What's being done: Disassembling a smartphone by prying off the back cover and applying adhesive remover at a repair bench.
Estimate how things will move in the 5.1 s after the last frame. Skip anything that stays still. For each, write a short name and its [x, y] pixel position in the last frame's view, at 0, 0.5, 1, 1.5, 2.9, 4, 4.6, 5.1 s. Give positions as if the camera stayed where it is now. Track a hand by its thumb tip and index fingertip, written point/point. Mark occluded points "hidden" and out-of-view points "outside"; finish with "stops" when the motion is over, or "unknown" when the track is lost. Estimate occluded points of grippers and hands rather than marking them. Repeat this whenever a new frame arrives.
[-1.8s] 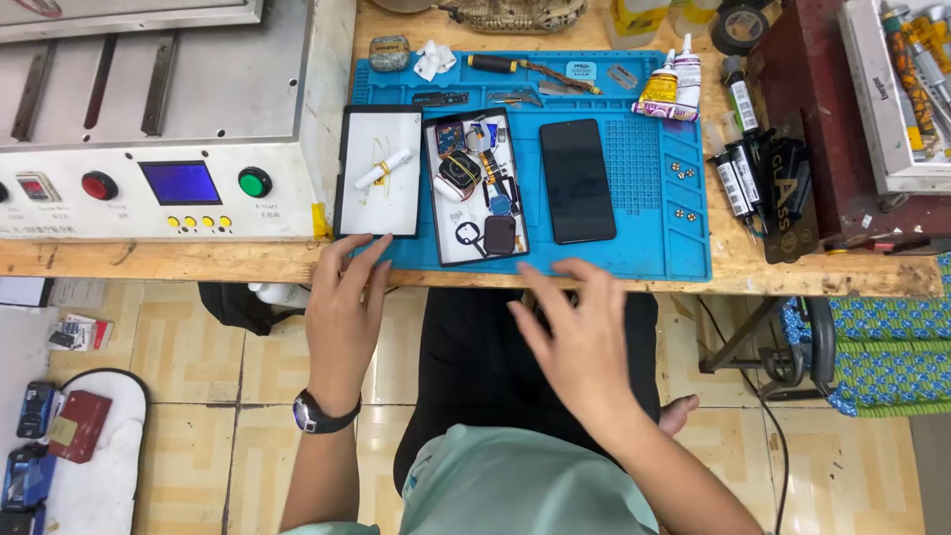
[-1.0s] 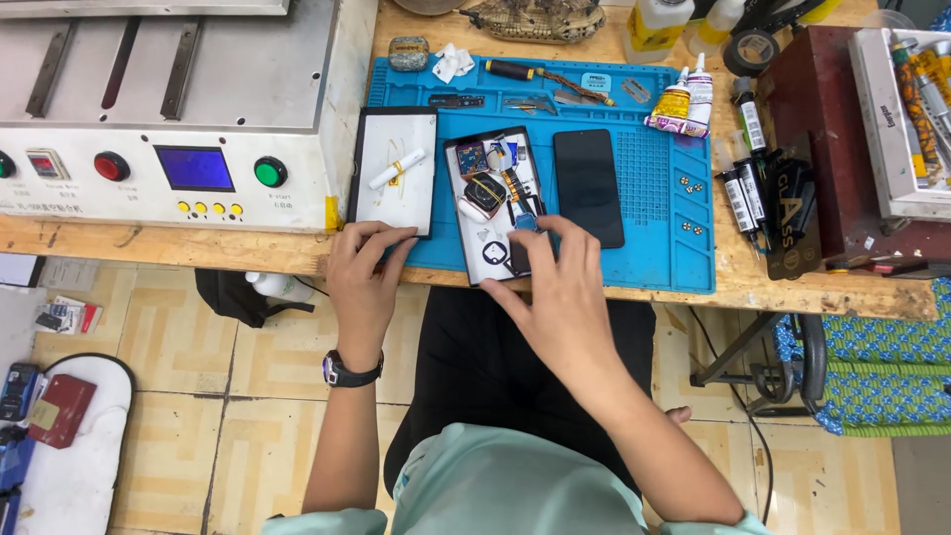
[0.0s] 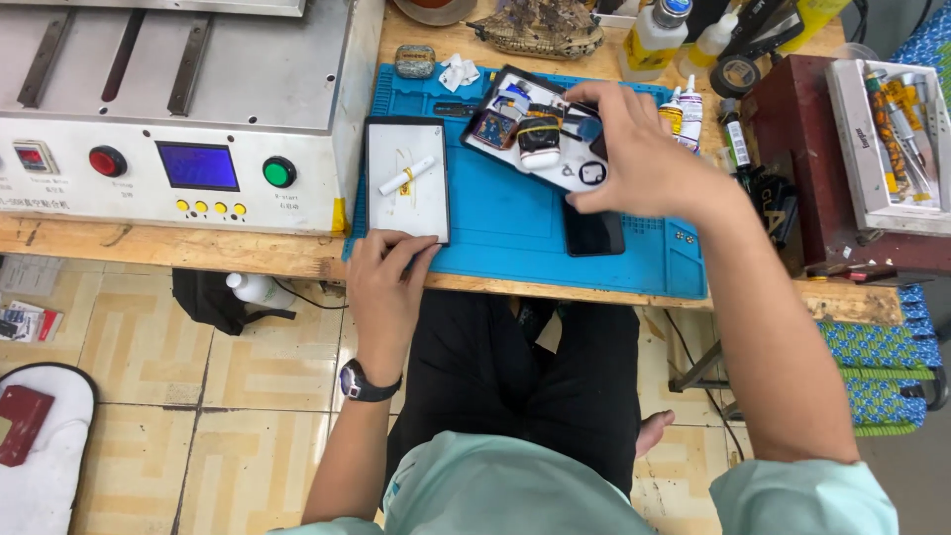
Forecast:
black tray of small parts: [541, 129] [541, 109] [525, 110] [535, 112] [535, 87] stops
black smartphone: [591, 208] [591, 208] [591, 208] [597, 217] [563, 160] [576, 163] [577, 167] [571, 161]
left hand: [437, 247]/[432, 237] [421, 262]/[422, 250] [637, 282]/[595, 229] [613, 269]/[591, 193] [552, 138]/[559, 114] [553, 160]/[551, 134] [549, 147]/[547, 140] [549, 149]/[545, 143]
right hand: [576, 203]/[571, 103] [585, 157]/[572, 83] [568, 160]/[550, 91] [578, 159]/[559, 97] [598, 181]/[592, 154] [592, 177]/[595, 164] [597, 173]/[592, 171] [609, 205]/[586, 166]

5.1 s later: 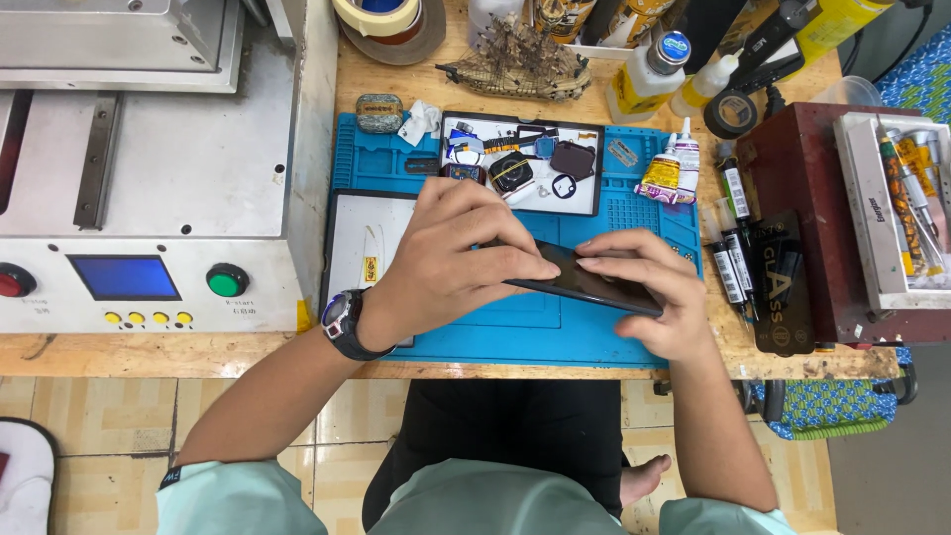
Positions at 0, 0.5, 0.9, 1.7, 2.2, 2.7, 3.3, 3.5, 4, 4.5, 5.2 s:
black smartphone: [575, 278] [566, 278] [521, 178] [535, 236] [521, 229] [536, 254] [542, 224] [574, 234] [545, 212] stops
left hand: [550, 271]/[548, 271] [551, 274]/[560, 254] [509, 192]/[509, 162] [512, 221]/[535, 169] [541, 271]/[488, 95] [543, 282]/[520, 132] [542, 308]/[538, 176] [539, 297]/[556, 223] [511, 219]/[520, 152] [509, 207]/[517, 155] [519, 210]/[522, 153]
right hand: [622, 330]/[588, 265] [578, 325]/[545, 218] [516, 232]/[556, 128] [542, 339]/[551, 192] [544, 240]/[521, 171] [544, 251]/[507, 206] [560, 260]/[556, 191] [571, 247]/[590, 192] [559, 233]/[557, 177] [594, 203]/[521, 207] [599, 202]/[526, 199]

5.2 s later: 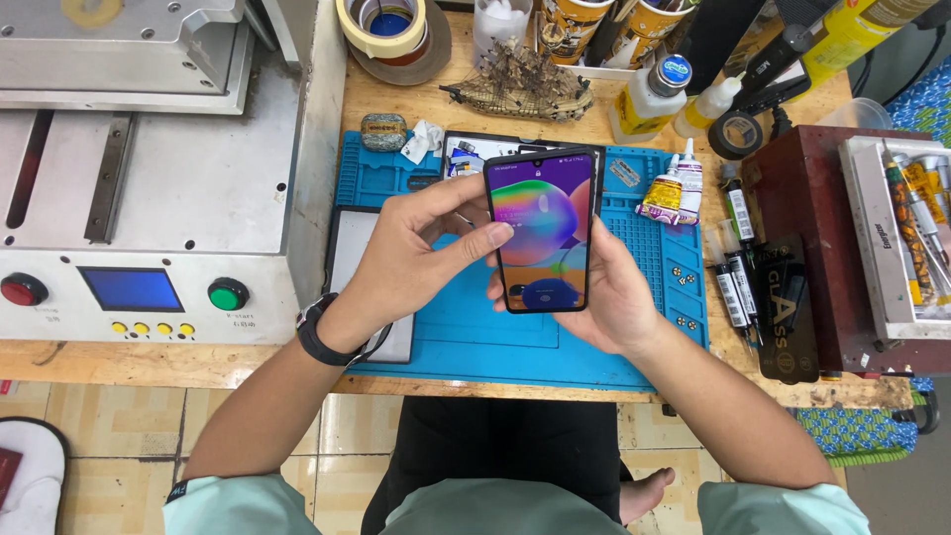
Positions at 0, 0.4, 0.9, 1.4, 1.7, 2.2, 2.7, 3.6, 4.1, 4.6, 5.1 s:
black smartphone: [541, 229] [545, 228] [544, 238] outside outside outside outside outside outside outside outside
left hand: [510, 230]/[514, 173] [518, 246]/[514, 161] [565, 325]/[468, 170] outside outside outside outside outside outside outside outside
right hand: [591, 223]/[519, 218] [592, 220]/[520, 218] [596, 226]/[521, 210] [332, 518]/outside outside outside unknown

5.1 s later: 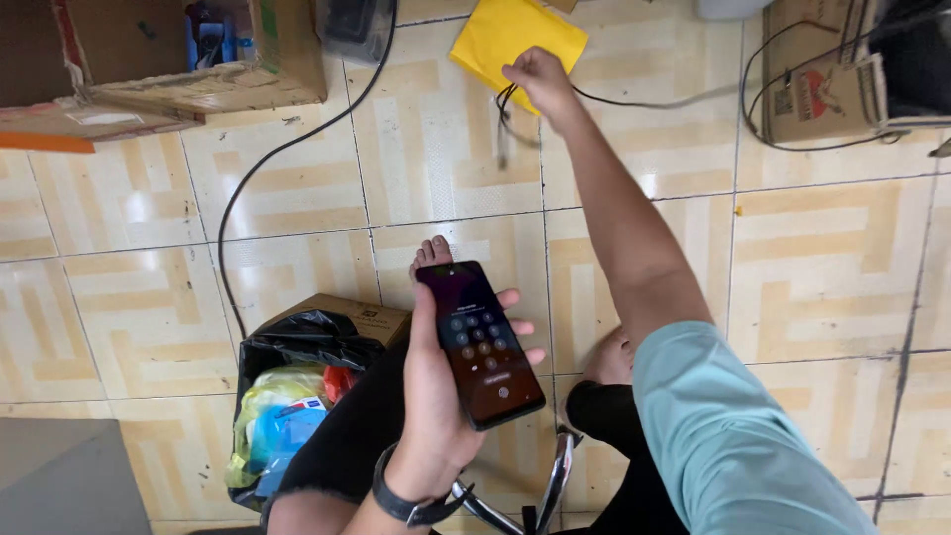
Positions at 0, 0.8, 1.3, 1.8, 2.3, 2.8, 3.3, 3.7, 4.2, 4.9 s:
black smartphone: [480, 343] [377, 316] [413, 318] [455, 251] outside outside outside outside outside [569, 248]
black multi-head charging cable: [508, 101] [527, 149] [597, 208] [633, 188] outside outside outside outside outside [700, 358]
left hand: [418, 288]/[489, 274] [285, 297]/[333, 261] [323, 286]/[366, 246] [383, 245]/[423, 224] [448, 521]/[666, 441] unknown
right hand: [507, 67]/[520, 68] [531, 183]/[508, 155] [565, 242]/[555, 233] [637, 227]/[615, 221] unknown

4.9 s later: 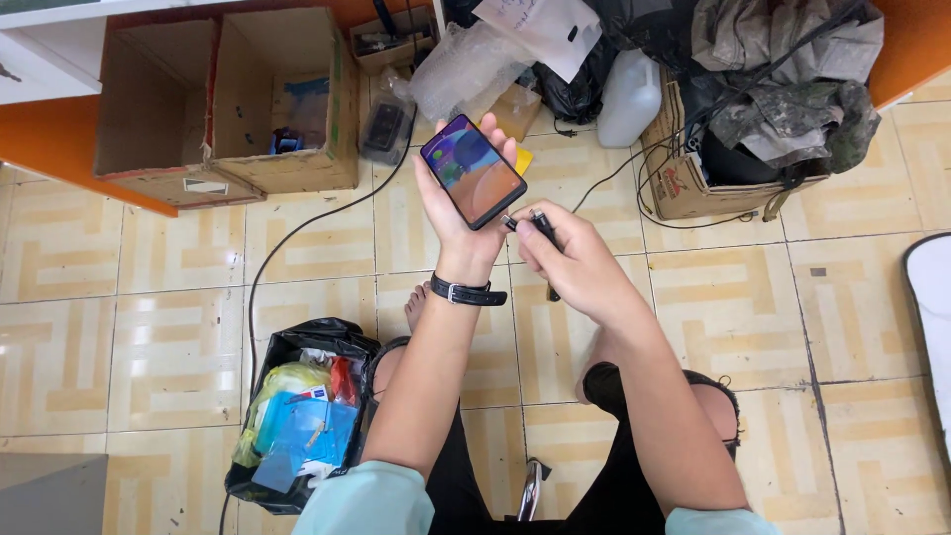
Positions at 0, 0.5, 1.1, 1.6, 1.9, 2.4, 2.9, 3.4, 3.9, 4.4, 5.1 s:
black smartphone: [473, 171] [470, 164] [470, 162] [493, 165] [497, 172] [506, 181] [507, 179] [503, 177] [485, 156] [469, 160] [461, 153]
black multi-head charging cable: [547, 245] [547, 246] [555, 248] [551, 272] [549, 275] [547, 278] [548, 279] [549, 278] [562, 261] [567, 252] [536, 255]
left hand: [415, 153]/[446, 120] [407, 148]/[428, 105] [407, 148]/[426, 97] [433, 134]/[467, 76] [433, 125]/[523, 98] [438, 126]/[549, 111] [438, 122]/[555, 111] [408, 124]/[511, 97] [434, 130]/[455, 76] [433, 147]/[449, 103] [403, 133]/[418, 79]
right hand: [521, 224]/[504, 226] [519, 222]/[508, 233] [526, 216]/[518, 245] [547, 224]/[528, 235] [548, 234]/[526, 238] [546, 246]/[525, 247] [546, 244]/[526, 243] [548, 239]/[530, 241] [541, 234]/[536, 192] [591, 192]/[586, 171] [514, 240]/[510, 240]

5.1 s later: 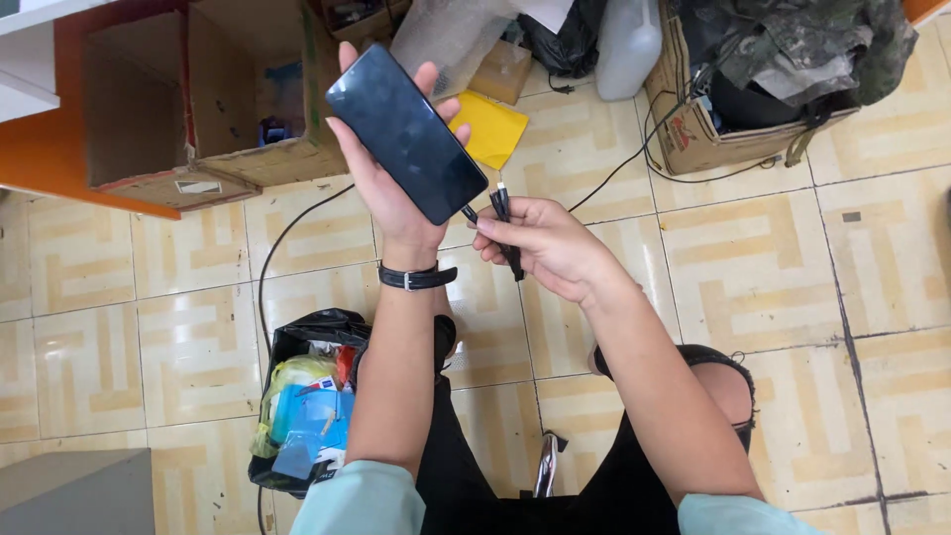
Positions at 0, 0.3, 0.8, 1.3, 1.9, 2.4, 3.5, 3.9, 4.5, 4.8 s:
black smartphone: [406, 134] [393, 133] [387, 135] [393, 137] [391, 138] [397, 138] [398, 140] [402, 140] [298, 145] [451, 437]
black multi-head charging cable: [508, 238] [500, 235] [494, 238] [499, 239] [498, 239] [496, 241] [504, 234] [503, 234] [556, 234] [713, 374]
left hand: [331, 121]/[347, 54] [316, 118]/[341, 49] [285, 105]/[397, 58] [289, 109]/[397, 57] [286, 111]/[401, 63] [305, 109]/[405, 79] [305, 115]/[431, 88] [297, 109]/[436, 82] [214, 166]/[282, 94] [361, 451]/[382, 333]
right hand: [482, 224]/[479, 223] [472, 227]/[471, 224] [465, 229]/[462, 225] [466, 229]/[465, 224] [466, 232]/[462, 227] [464, 241]/[459, 232] [471, 231]/[470, 220] [471, 227]/[468, 219] [518, 224]/[520, 224] [600, 383]/[603, 298]

